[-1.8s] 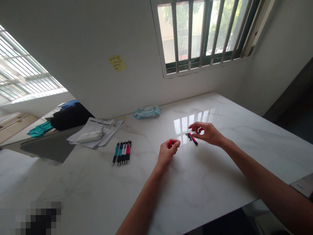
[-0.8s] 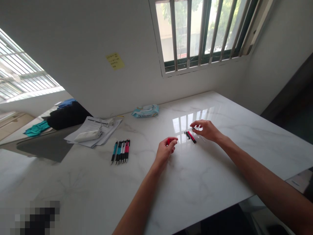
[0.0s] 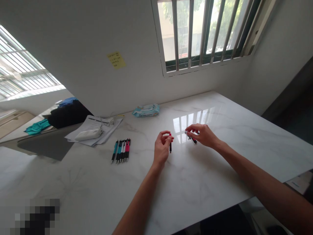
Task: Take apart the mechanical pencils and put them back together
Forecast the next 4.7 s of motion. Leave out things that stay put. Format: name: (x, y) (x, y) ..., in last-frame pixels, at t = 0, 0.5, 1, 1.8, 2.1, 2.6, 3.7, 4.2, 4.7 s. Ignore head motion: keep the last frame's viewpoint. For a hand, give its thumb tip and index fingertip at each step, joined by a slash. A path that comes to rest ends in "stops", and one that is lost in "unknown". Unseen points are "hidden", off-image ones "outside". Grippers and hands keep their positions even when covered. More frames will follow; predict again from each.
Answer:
red mechanical pencil barrel: (170, 144) (175, 136) (183, 135) (205, 133) (203, 133) (201, 134) stops
left hand: (172, 136)/(171, 132) (173, 136)/(171, 138) (181, 140)/(179, 140) (180, 141)/(176, 141) (180, 140)/(176, 140) (182, 141)/(179, 141) (186, 146)/(183, 142) (184, 146)/(183, 142) (164, 143)/(166, 141)
right hand: (188, 133)/(186, 132) (180, 140)/(182, 138) (188, 128)/(188, 128) (209, 136)/(208, 135) (207, 136)/(206, 137) (204, 137)/(202, 138) (198, 128)/(197, 127) (198, 133)/(195, 133) (199, 134)/(196, 135)

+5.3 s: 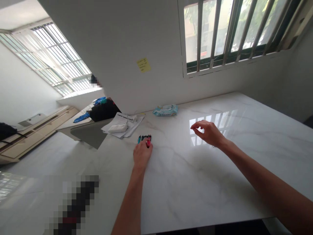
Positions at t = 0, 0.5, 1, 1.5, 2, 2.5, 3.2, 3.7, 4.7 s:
red mechanical pencil: (149, 142) (154, 141) (180, 145) (175, 136) (185, 141) (184, 141) (182, 143) (182, 148) (183, 142)
left hand: (151, 143)/(150, 140) (154, 145)/(154, 138) (176, 144)/(172, 134) (179, 135)/(180, 130) (188, 142)/(187, 142) (187, 142)/(187, 142) (187, 139)/(185, 142) (188, 140)/(186, 144) (186, 139)/(187, 136)
right hand: (194, 129)/(191, 130) (191, 139)/(186, 141) (183, 148)/(181, 147) (187, 136)/(192, 144) (188, 135)/(198, 141) (187, 136)/(194, 144) (189, 138)/(188, 139) (191, 138)/(190, 140) (195, 136)/(191, 136)

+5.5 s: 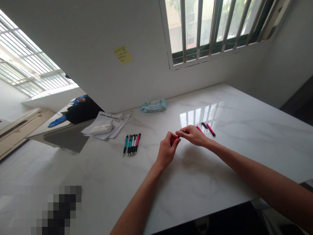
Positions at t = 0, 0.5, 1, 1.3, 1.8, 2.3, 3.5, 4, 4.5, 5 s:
red mechanical pencil: (175, 138) (176, 138) (177, 142) (177, 140) (178, 141) (178, 141) (181, 143) (179, 143) (177, 142) (176, 144)
black rubber pencil grip: hidden hidden hidden hidden hidden hidden (183, 121) (187, 129) (186, 133) (186, 133)
thin pencil lead tube: hidden hidden hidden hidden hidden hidden (183, 134) (180, 132) (178, 131) (176, 131)
left hand: (180, 138)/(176, 142) (179, 137)/(177, 142) (182, 139)/(180, 140) (181, 137)/(179, 139) (181, 139)/(180, 139) (181, 138)/(180, 138) (184, 140)/(183, 139) (182, 138)/(181, 138) stops
right hand: (176, 135)/(188, 137) (176, 135)/(186, 137) (175, 136)/(177, 134) (177, 135)/(173, 125) (177, 134)/(173, 125) (178, 135)/(173, 126) (185, 123)/(182, 115) (187, 130)/(185, 128) (191, 136)/(180, 127) (176, 134)/(176, 135)

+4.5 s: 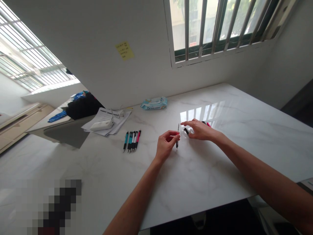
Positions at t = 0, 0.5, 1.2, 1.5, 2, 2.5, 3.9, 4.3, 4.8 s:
red mechanical pencil: (177, 140) (176, 141) (167, 135) (160, 134) (172, 138) (176, 132) (180, 132) stops
thin pencil lead tube: (179, 129) (177, 128) (179, 142) (184, 139) (191, 134) hidden hidden hidden hidden
left hand: (181, 135)/(179, 134) (180, 136)/(179, 135) (179, 135)/(177, 129) (172, 130)/(168, 128) (181, 139)/(180, 140) (183, 130)/(181, 130) (182, 134)/(183, 131) (183, 134)/(183, 133) (185, 133)/(186, 129)
right hand: (191, 134)/(181, 125) (177, 132)/(176, 133) (178, 140)/(180, 142) (182, 137)/(185, 140) (191, 129)/(194, 132) (189, 128)/(189, 127) (193, 135)/(190, 131) stops

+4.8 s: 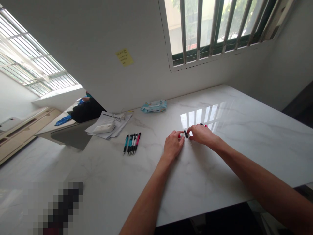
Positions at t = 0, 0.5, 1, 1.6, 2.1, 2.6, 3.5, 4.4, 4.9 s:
red mechanical pencil: (179, 136) (174, 132) (176, 124) (183, 124) (188, 119) (195, 134) (192, 138) stops
left hand: (183, 136)/(184, 132) (168, 124)/(174, 121) (172, 126)/(171, 124) (179, 129)/(178, 128) (182, 133)/(180, 130) (185, 136)/(182, 136) (185, 140)/(186, 139) (186, 140)/(186, 140) (187, 141)/(183, 130)
right hand: (191, 137)/(188, 134) (176, 135)/(178, 135) (183, 123)/(181, 124) (185, 121)/(182, 120) (193, 118)/(189, 117) (196, 137)/(197, 137) (200, 146)/(195, 141) (194, 144)/(192, 141) (195, 144)/(192, 141)

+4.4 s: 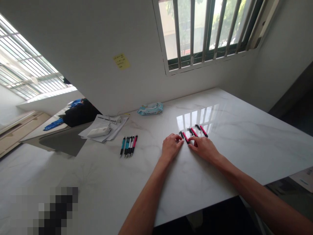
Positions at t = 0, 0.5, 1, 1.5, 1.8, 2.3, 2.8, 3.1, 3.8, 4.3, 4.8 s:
red mechanical pencil: (134, 145) (134, 145) (134, 145) (134, 145) (134, 145) (138, 140) (141, 135) (148, 137) (162, 140) (162, 143) (161, 149)
left hand: (182, 140)/(182, 141) (184, 142)/(180, 131) (185, 140)/(181, 131) (167, 136)/(166, 131) (139, 143)/(134, 138) (136, 146)/(140, 135) (138, 134)/(129, 126) (142, 133)/(141, 128) (166, 141)/(167, 139) (167, 139)/(168, 141) (167, 140)/(169, 143)
right hand: (190, 144)/(189, 141) (191, 144)/(189, 142) (191, 143)/(189, 141) (192, 144)/(189, 141) (192, 145)/(189, 141) (193, 144)/(190, 141) (200, 120)/(197, 120) (200, 122)/(199, 122) (167, 133)/(175, 140) (170, 136)/(172, 138) (170, 136)/(172, 135)

